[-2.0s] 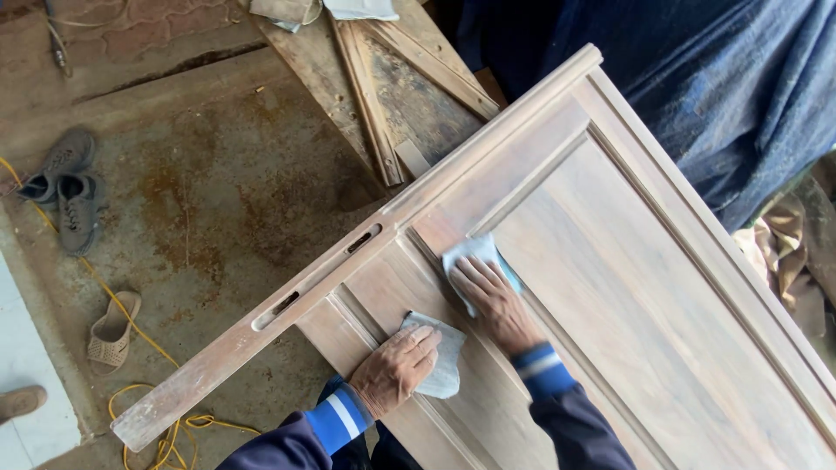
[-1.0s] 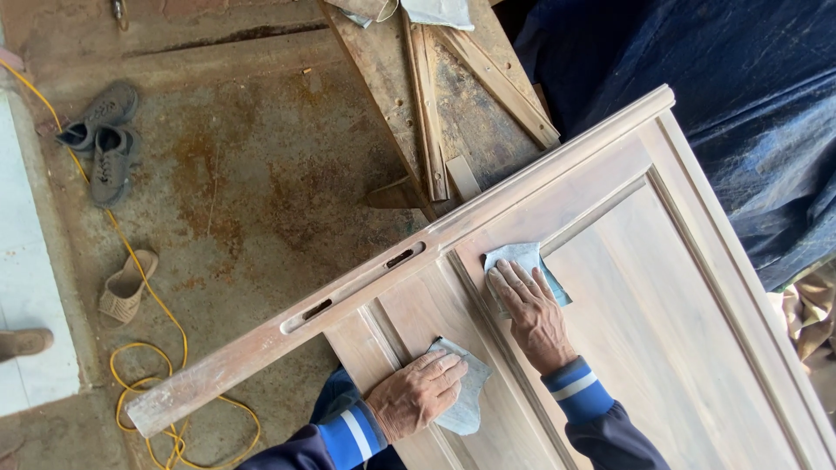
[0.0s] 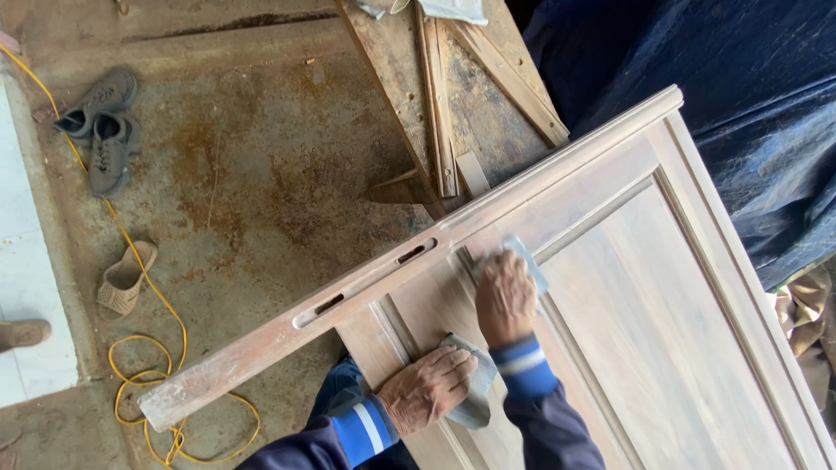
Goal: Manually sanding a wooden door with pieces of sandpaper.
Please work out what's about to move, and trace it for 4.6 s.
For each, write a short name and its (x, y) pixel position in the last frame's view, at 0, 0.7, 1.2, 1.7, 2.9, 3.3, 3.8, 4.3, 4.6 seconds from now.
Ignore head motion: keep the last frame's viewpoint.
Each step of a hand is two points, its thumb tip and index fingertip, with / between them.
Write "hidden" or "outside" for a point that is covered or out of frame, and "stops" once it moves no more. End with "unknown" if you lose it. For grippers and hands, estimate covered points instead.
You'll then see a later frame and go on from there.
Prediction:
grey folded sandpaper: (468, 380) (461, 383) (455, 385) (452, 384) (460, 383) (459, 382) (462, 382) (456, 373) (449, 361)
light blue folded sandpaper: (515, 268) (511, 264) (517, 299) (505, 274) (514, 304) (513, 299) (523, 295) (502, 257) (497, 253)
right hand: (494, 272)/(499, 269) (490, 267)/(493, 257) (496, 293)/(499, 283) (481, 272)/(484, 260) (494, 314)/(492, 289) (490, 311)/(488, 287) (496, 290)/(495, 280) (483, 262)/(482, 243) (474, 254)/(474, 246)

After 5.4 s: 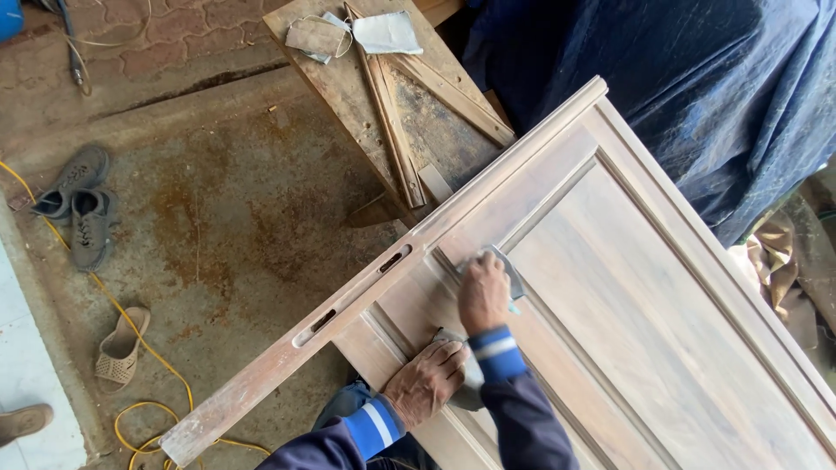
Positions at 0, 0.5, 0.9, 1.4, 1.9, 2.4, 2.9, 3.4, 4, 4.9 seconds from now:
grey folded sandpaper: (458, 367) (457, 370) (459, 368) (464, 330) (478, 259) (484, 243) (481, 239) (467, 244) (476, 241) (473, 240)
light blue folded sandpaper: (492, 274) (486, 261) (499, 286) (606, 388) (645, 441) (647, 434) (646, 431) (643, 431) stops
left hand: (456, 380)/(461, 362) (457, 385)/(463, 366) (457, 380)/(459, 367) (459, 341)/(470, 318) (478, 272)/(473, 243) (497, 251)/(484, 232) (484, 251)/(480, 227) (485, 262)/(471, 237) (482, 259)/(477, 236) (476, 257)/(471, 233)
right hand: (474, 275)/(471, 270) (458, 265)/(460, 260) (475, 286)/(474, 286) (596, 404)/(591, 375) (620, 457)/(631, 429) (619, 455)/(633, 423) (620, 452)/(632, 421) (614, 449)/(630, 422) stops

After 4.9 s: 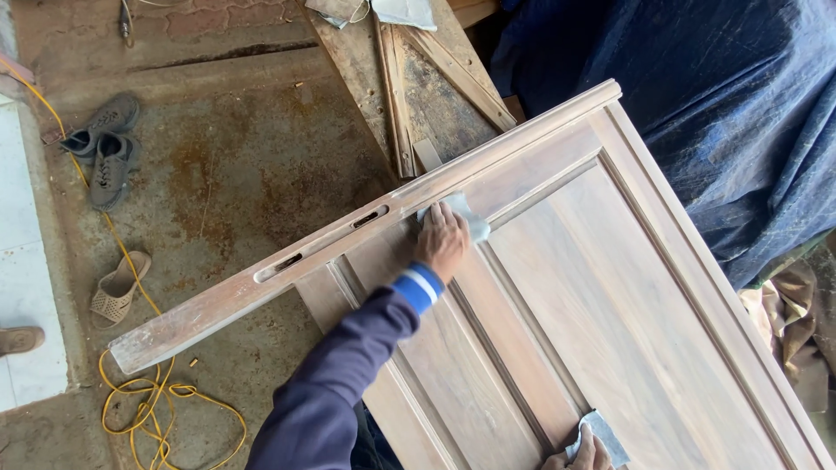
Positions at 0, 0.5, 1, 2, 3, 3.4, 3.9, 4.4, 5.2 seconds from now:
grey folded sandpaper: (453, 219) (457, 225) (490, 274) (521, 328) (421, 259) (417, 260) (419, 261) (417, 261) (500, 281)
light blue folded sandpaper: (597, 440) (597, 437) (598, 436) (602, 443) (514, 273) (501, 260) (496, 252) (495, 254) outside
left hand: (454, 236)/(452, 212) (462, 241)/(459, 220) (488, 278)/(480, 258) (514, 341)/(526, 317) (413, 268)/(426, 253) (412, 267)/(423, 252) (413, 269)/(424, 253) (412, 271)/(421, 256) (497, 294)/(504, 269)
right hand: (570, 458)/(588, 431) (567, 458)/(586, 426) (567, 456)/(586, 425) (571, 462)/(591, 429) (494, 295)/(488, 266) (481, 281)/(474, 252) (475, 276)/(468, 246) (474, 277)/(469, 245) outside/(592, 459)

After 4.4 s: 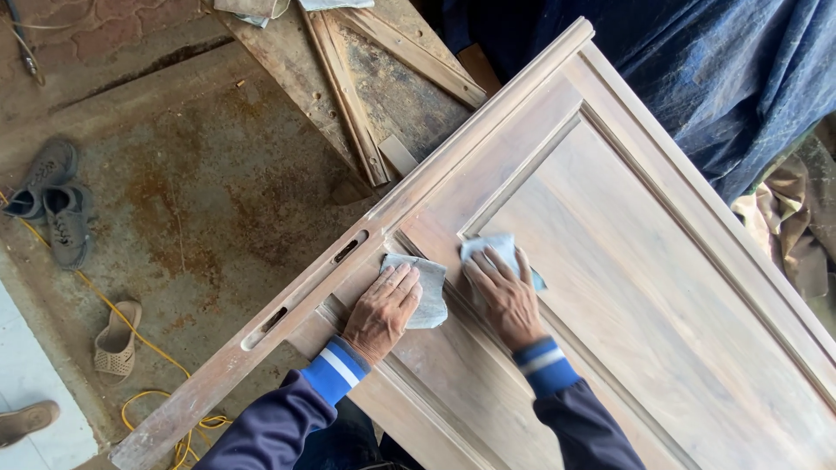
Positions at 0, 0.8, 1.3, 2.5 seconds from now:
grey folded sandpaper: (414, 290) (507, 287) (457, 216) (459, 208)
light blue folded sandpaper: (498, 265) (646, 468) (657, 467) (655, 460)
left hand: (411, 302)/(418, 283) (506, 300)/(509, 273) (450, 221)/(453, 203) (459, 214)/(450, 197)
right hand: (479, 292)/(467, 261) outside/(630, 449) outside/(640, 448) outside/(639, 446)

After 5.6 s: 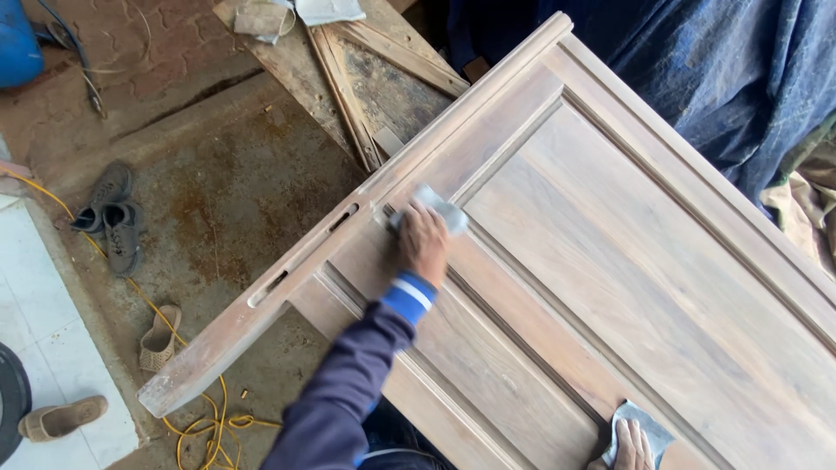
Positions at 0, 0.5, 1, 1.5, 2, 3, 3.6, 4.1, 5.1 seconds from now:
light blue folded sandpaper: hidden hidden outside (498, 313) (509, 312) (556, 377) (514, 322) (599, 416) (580, 403)
left hand: (440, 239)/(436, 214) (425, 233)/(422, 207) (428, 237)/(430, 220) (419, 222)/(420, 210) (423, 221)/(424, 205) (419, 220)/(427, 203) (414, 218)/(423, 196) (416, 221)/(427, 206) (420, 229)/(419, 226)

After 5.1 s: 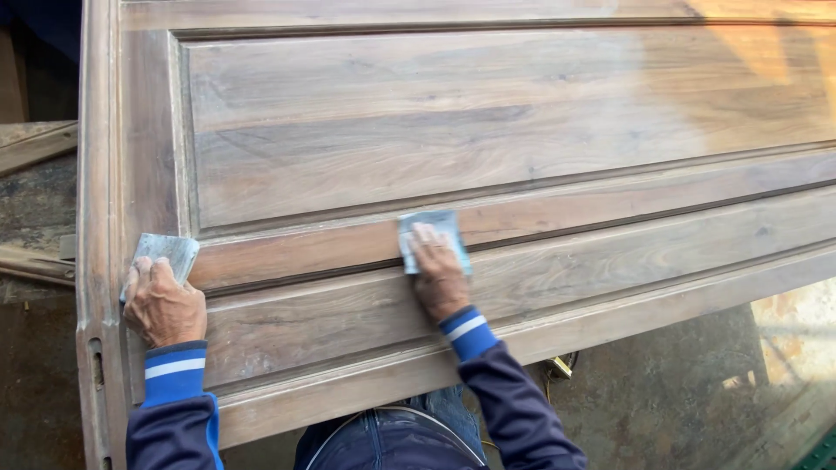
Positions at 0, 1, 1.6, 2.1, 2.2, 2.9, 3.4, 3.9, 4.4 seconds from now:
grey folded sandpaper: (162, 265) (352, 244) (351, 245) (350, 244) (350, 242) (352, 242) (349, 242) (346, 246) (343, 246)
light blue folded sandpaper: (434, 242) (506, 226) (576, 218) (614, 207) (540, 219) (572, 233) (532, 236) (480, 252) (504, 247)
left hand: (178, 276)/(173, 276) (356, 252)/(343, 237) (356, 247)/(343, 234) (355, 248)/(343, 237) (356, 248)/(344, 238) (357, 245)/(344, 235) (355, 249)/(341, 237) (354, 250)/(337, 239) (351, 249)/(332, 237)
right hand: (432, 263)/(415, 233) (505, 254)/(495, 229) (566, 234)/(562, 208) (595, 218)/(594, 193) (549, 236)/(543, 206) (576, 251)/(564, 223) (543, 263)/(528, 229) (497, 273)/(482, 240) (509, 266)/(499, 235)

